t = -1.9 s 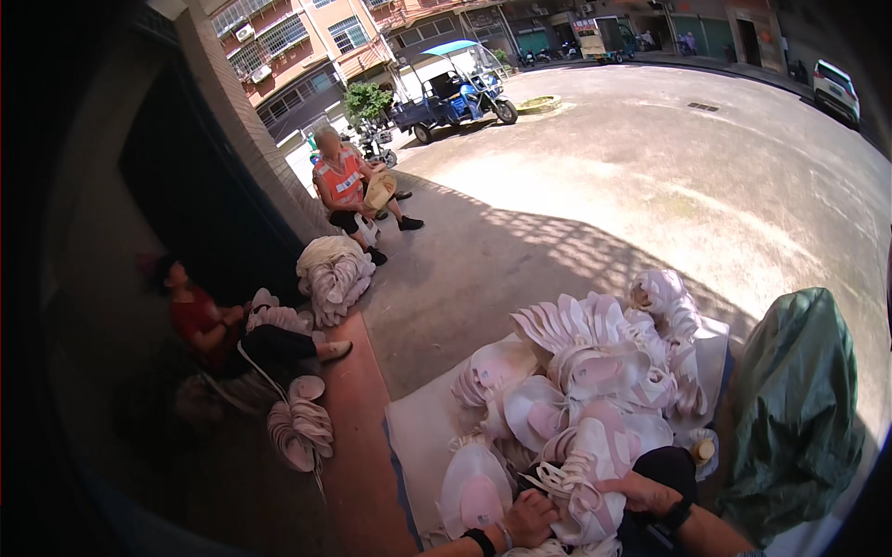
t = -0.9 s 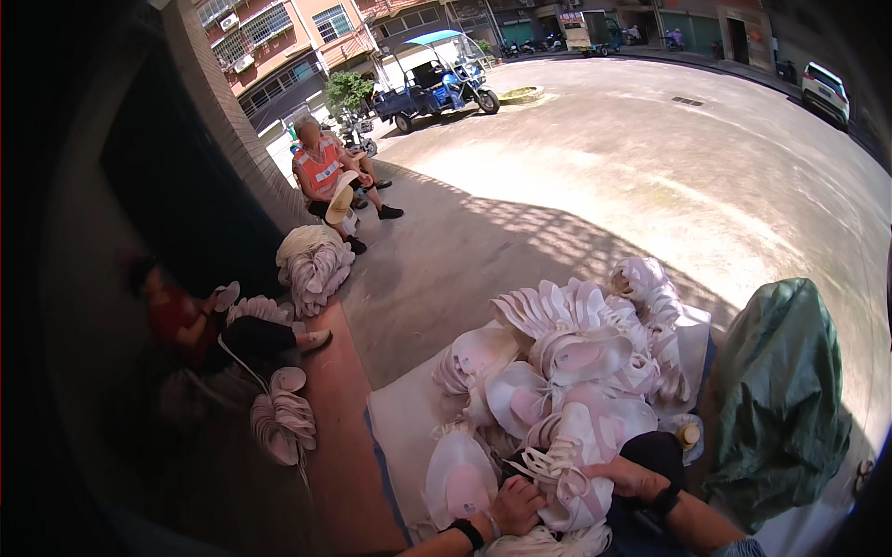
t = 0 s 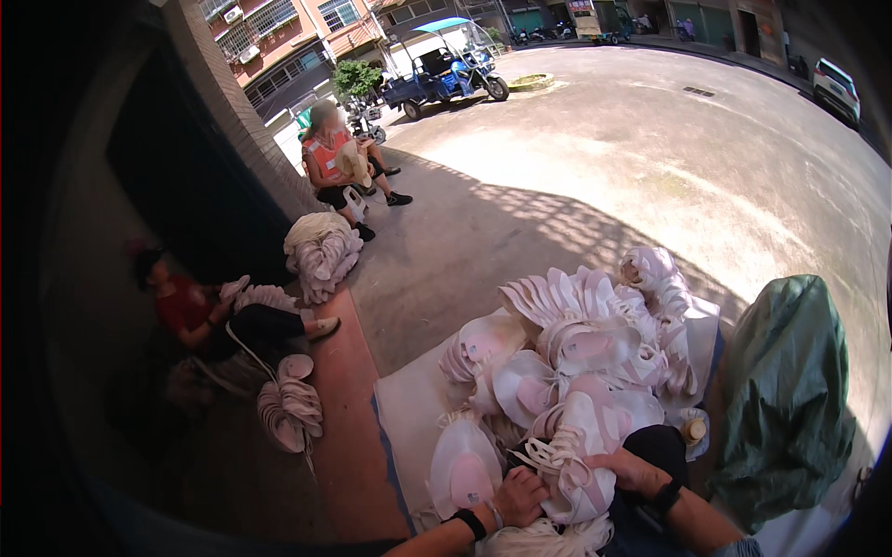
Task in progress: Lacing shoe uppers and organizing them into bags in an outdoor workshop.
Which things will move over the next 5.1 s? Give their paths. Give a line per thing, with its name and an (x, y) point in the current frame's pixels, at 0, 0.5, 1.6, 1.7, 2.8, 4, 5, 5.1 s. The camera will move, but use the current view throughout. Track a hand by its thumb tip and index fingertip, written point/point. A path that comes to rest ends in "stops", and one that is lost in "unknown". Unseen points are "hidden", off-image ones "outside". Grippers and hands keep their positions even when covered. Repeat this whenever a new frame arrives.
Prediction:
left hand: (539, 505)/(548, 493) (526, 508)/(536, 499) outside outside outside outside outside outside
right hand: (584, 462)/(572, 447) (584, 463)/(569, 449) (589, 461)/(576, 446) (589, 460)/(575, 446) (591, 460)/(577, 456) (594, 476)/(581, 465) stops

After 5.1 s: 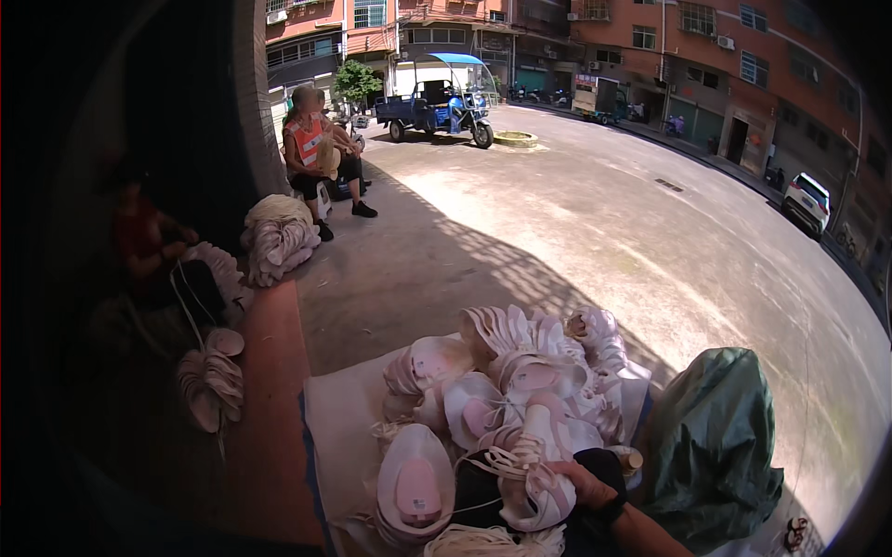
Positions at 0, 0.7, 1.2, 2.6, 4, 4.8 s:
right hand: (545, 490)/(533, 474) (548, 483)/(531, 475) (552, 466)/(533, 468) (550, 465)/(531, 464) stops

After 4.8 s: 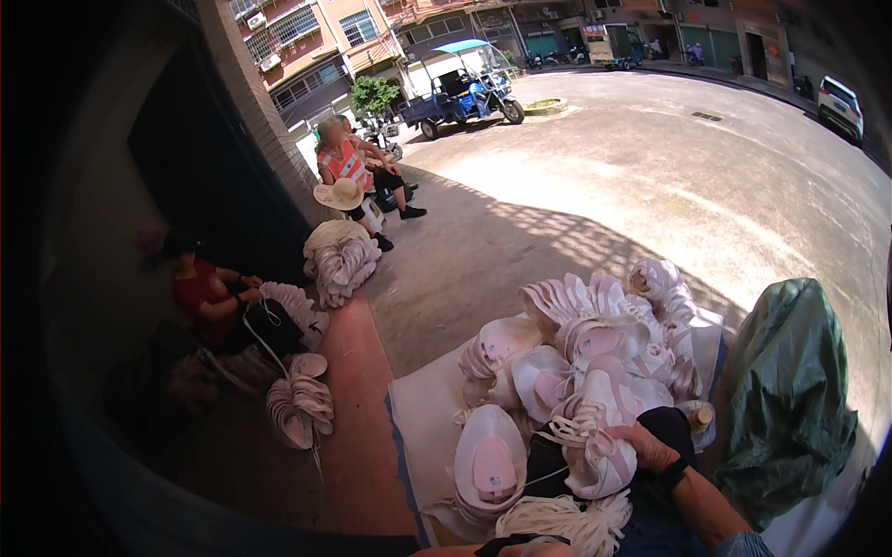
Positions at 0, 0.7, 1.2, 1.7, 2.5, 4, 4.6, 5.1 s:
left hand: outside outside/(646, 503) unknown
right hand: (609, 434)/(594, 424) (610, 437)/(597, 429) (619, 425)/(605, 426) (625, 422)/(608, 427) (613, 431)/(599, 434) (605, 435)/(594, 422) stops

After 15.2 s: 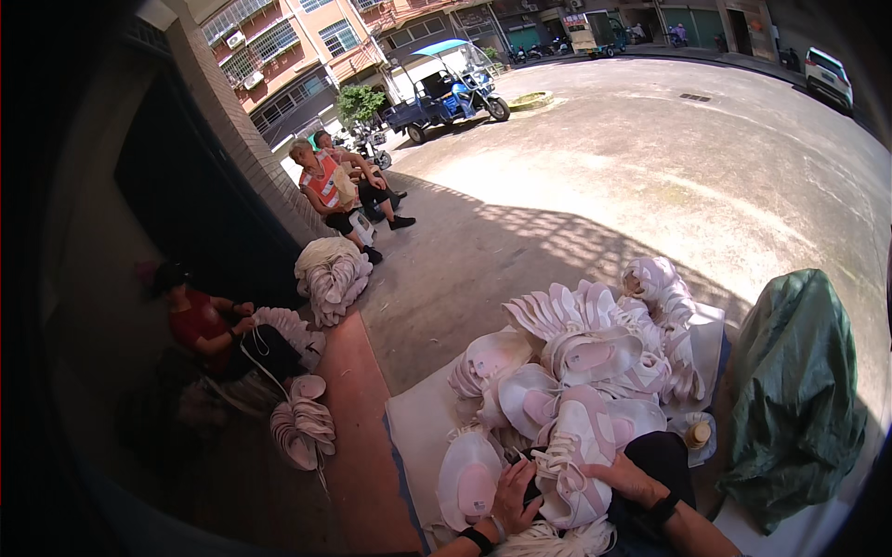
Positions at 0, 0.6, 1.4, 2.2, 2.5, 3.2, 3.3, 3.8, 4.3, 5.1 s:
laced pink-white shoe upper bundle: (577, 462) (578, 463) (579, 461) (579, 467) (577, 460) (581, 449) (578, 448) (562, 440) (582, 436) (582, 436)
nested stack of unlaced shoe uppers: (471, 483) (471, 483) (471, 483) (471, 483) (471, 483) (471, 483) (474, 487) (460, 478) (484, 442) (462, 432)
left hand: (541, 498)/(532, 466) (541, 499)/(532, 467) (543, 499)/(534, 466) (539, 509)/(530, 483) (538, 522)/(540, 513) (449, 495)/(428, 484) (453, 500)/(445, 497) (441, 479)/(439, 486) (446, 464)/(443, 468) (437, 465)/(449, 464)
right hand: (584, 469)/(577, 454) (585, 469)/(577, 454) (585, 470)/(577, 454) (582, 493)/(572, 466) (579, 492)/(575, 470) (586, 458)/(576, 454) (580, 455)/(569, 451) (549, 425)/(541, 427) (463, 501)/(456, 476) (445, 490)/(449, 476)

